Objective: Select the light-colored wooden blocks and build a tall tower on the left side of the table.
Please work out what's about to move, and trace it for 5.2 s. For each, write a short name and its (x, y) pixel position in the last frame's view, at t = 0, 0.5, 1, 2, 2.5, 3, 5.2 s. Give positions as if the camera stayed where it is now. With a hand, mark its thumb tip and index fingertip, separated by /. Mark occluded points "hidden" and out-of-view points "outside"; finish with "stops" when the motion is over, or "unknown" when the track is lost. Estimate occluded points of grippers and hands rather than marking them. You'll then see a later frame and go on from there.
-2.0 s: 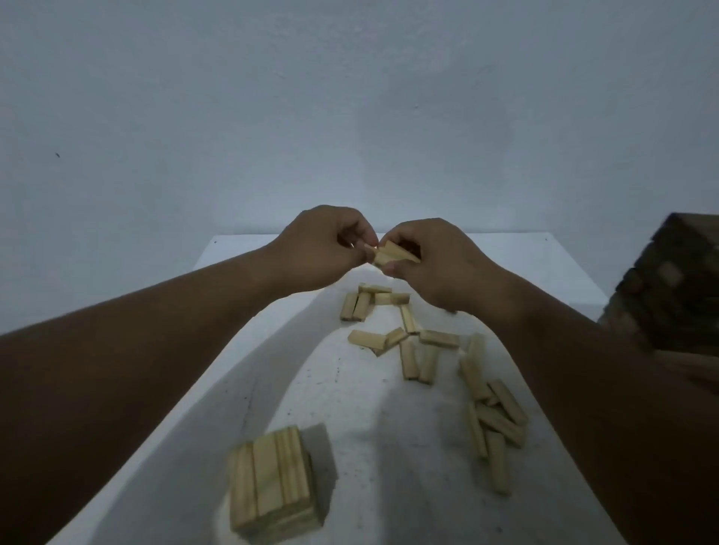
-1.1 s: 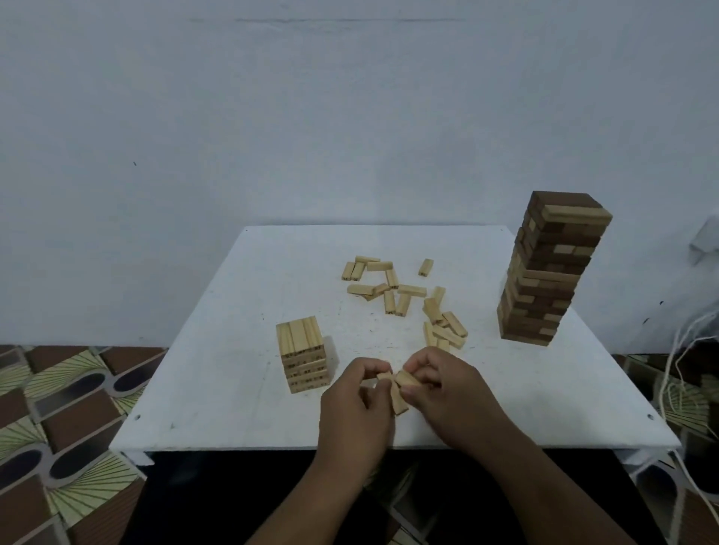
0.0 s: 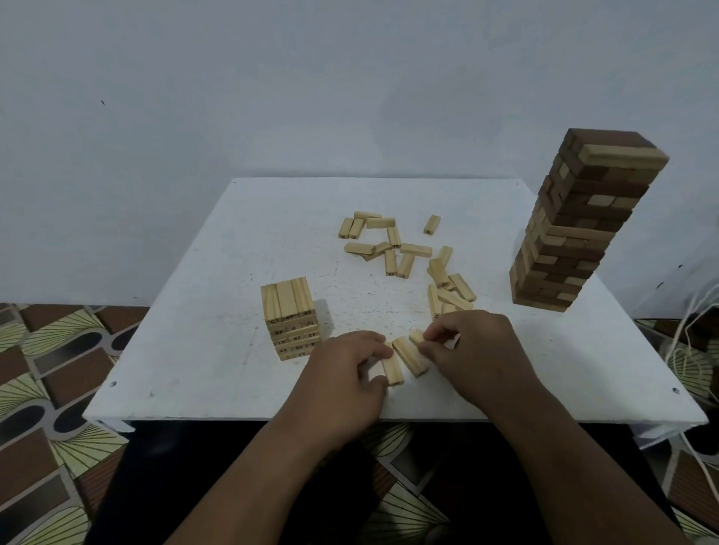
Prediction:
set of three light wooden blocks: (409, 356) (397, 362) (396, 362) (401, 366) (402, 354) (338, 270) (285, 293)
left hand: (382, 374)/(398, 348) (381, 378)/(393, 356) (384, 382)/(390, 366) (388, 390)/(400, 379) (387, 371)/(378, 338) (309, 300)/(264, 272) (207, 307)/(266, 277)
right hand: (419, 343)/(422, 340) (411, 381)/(405, 352) (406, 378)/(401, 355) (414, 392)/(408, 361) (422, 380)/(419, 343) (366, 301)/(377, 259) (334, 291)/(304, 269)

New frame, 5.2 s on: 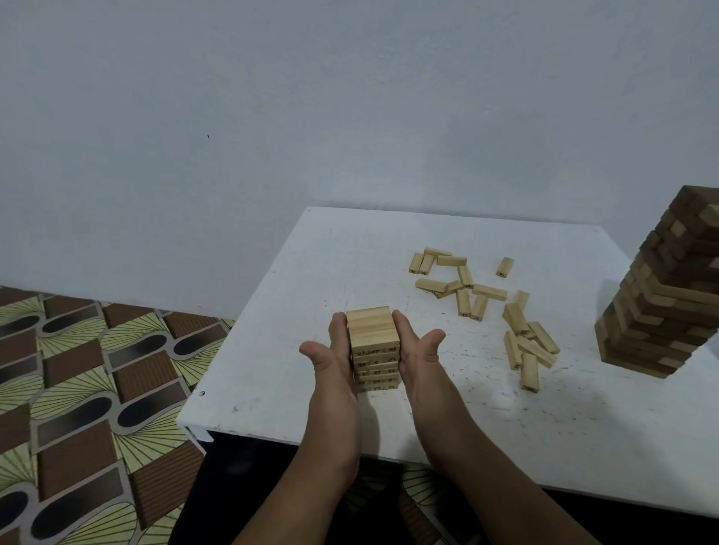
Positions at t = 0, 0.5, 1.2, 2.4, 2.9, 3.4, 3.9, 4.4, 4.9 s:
set of three light wooden blocks: (427, 263) (427, 263) (427, 263) (427, 262) (421, 239) (497, 339) (478, 405) (485, 413) (474, 421)
left hand: (313, 335)/(351, 307) (320, 338)/(352, 303) (314, 329)/(346, 302) (424, 261)/(409, 263) (424, 240)/(415, 225) (494, 338)/(509, 314) (465, 401)/(466, 363) (470, 412)/(465, 391) (481, 441)/(464, 390)
right hand: (436, 333)/(389, 304) (436, 331)/(387, 302) (434, 322)/(396, 308) (454, 266)/(441, 241) (474, 254)/(474, 239) (509, 362)/(505, 352) (495, 397)/(494, 387) (494, 392)/(493, 388) (479, 452)/(480, 416)

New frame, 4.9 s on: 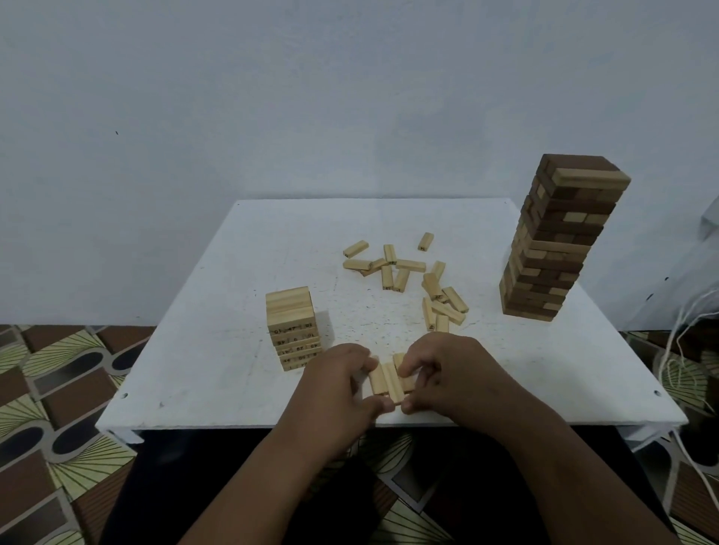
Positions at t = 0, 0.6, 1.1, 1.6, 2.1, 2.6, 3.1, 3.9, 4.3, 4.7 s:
set of three light wooden blocks: (392, 380) (389, 379) (389, 377) (394, 341) (295, 290) (287, 298) stops
left hand: (396, 396)/(382, 354) (393, 397)/(388, 362) (391, 400)/(389, 339) (394, 362)/(393, 301) (301, 324)/(258, 246) (286, 317)/(253, 253) (287, 319)/(250, 255) (276, 316)/(238, 255) (274, 313)/(235, 252) (271, 309)/(225, 247)
right hand: (395, 406)/(396, 375) (395, 403)/(391, 368) (398, 401)/(395, 362) (401, 365)/(401, 320) (303, 313)/(309, 255) (289, 315)/(294, 259) (288, 319)/(293, 260) (294, 322)/(296, 262) (290, 322)/(295, 259) (294, 319)/(299, 256)

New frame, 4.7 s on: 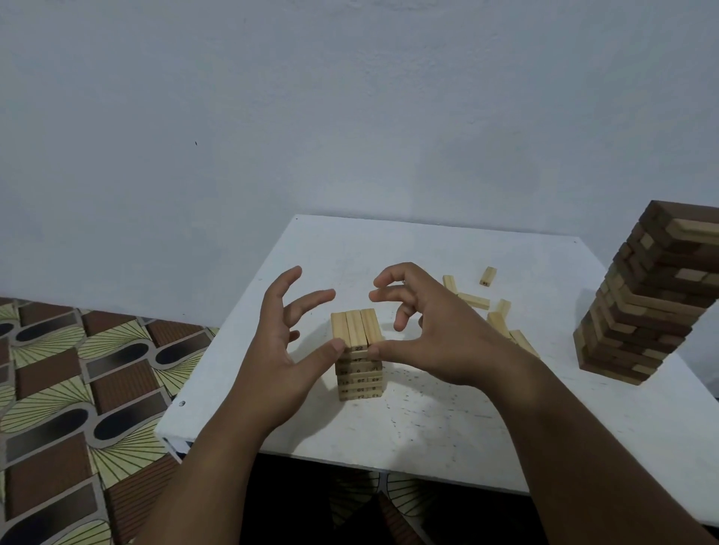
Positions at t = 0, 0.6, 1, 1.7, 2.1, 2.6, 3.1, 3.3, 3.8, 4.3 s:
set of three light wooden blocks: (419, 293) (419, 293) (419, 293) (415, 300) (453, 257) (480, 391) (462, 413) (459, 413) (460, 416) (455, 411)
left hand: (344, 338)/(303, 268) (379, 246)/(388, 242) (405, 272)/(407, 262) (371, 252)/(363, 255) (385, 225)/(386, 220) (467, 387)/(472, 372) (451, 402)/(450, 396) (465, 414)/(453, 404) (450, 427)/(459, 404) (458, 423)/(457, 406)
right hand: (364, 351)/(375, 285) (449, 283)/(449, 259) (414, 295)/(423, 284) (436, 295)/(423, 290) (465, 273)/(467, 266) (502, 403)/(505, 393) (480, 396)/(503, 388) (473, 414)/(492, 403) (458, 449)/(470, 414) (458, 434)/(459, 408)

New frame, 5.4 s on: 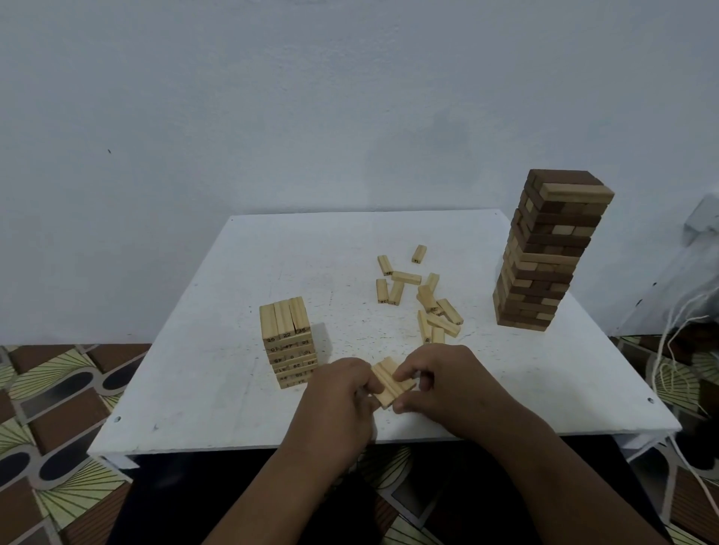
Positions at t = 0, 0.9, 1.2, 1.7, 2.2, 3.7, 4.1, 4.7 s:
set of three light wooden blocks: (390, 381) (391, 386) (389, 385) (391, 319) (282, 287) (283, 311) stops
left hand: (374, 402)/(386, 397) (375, 412)/(386, 396) (380, 409)/(382, 369) (372, 345)/(344, 301) (265, 314)/(220, 282) (253, 327)/(212, 281) (401, 341)/(396, 297) (413, 351)/(414, 334)
right hand: (388, 408)/(389, 375) (403, 408)/(397, 368) (403, 406)/(404, 366) (413, 348)/(430, 305) (306, 304)/(329, 253) (353, 333)/(368, 285) (450, 345)/(458, 317) (433, 352)/(435, 322)

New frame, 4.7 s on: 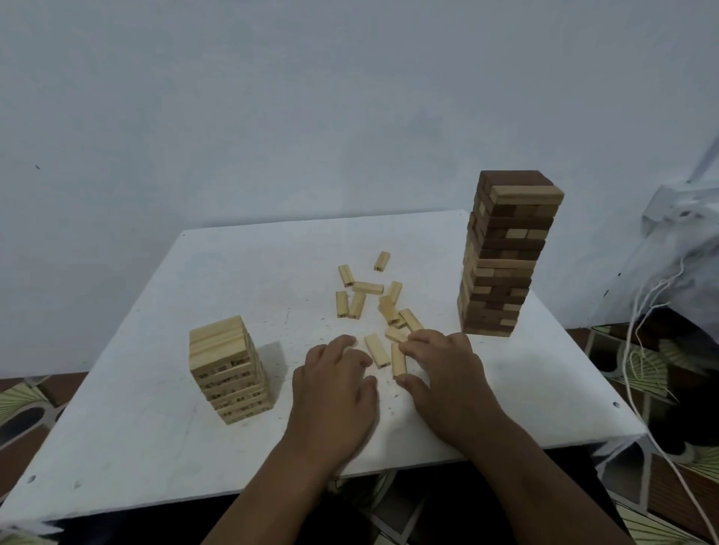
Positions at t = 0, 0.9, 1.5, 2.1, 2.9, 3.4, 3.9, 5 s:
set of three light wooden blocks: (393, 353) (363, 375) (364, 380) (356, 352) (195, 332) (208, 337) stops
left hand: (370, 371)/(373, 351) (352, 398)/(358, 378) (363, 400)/(355, 388) (356, 374)/(350, 347) (194, 357)/(138, 304) (202, 361)/(157, 309) (207, 361)/(154, 297) (384, 334)/(388, 299)
right hand: (393, 369)/(395, 336) (374, 388)/(371, 376) (372, 395)/(360, 367) (365, 370)/(356, 333) (206, 351)/(190, 304) (212, 359)/(195, 300) (219, 364)/(196, 294) (413, 340)/(411, 318)

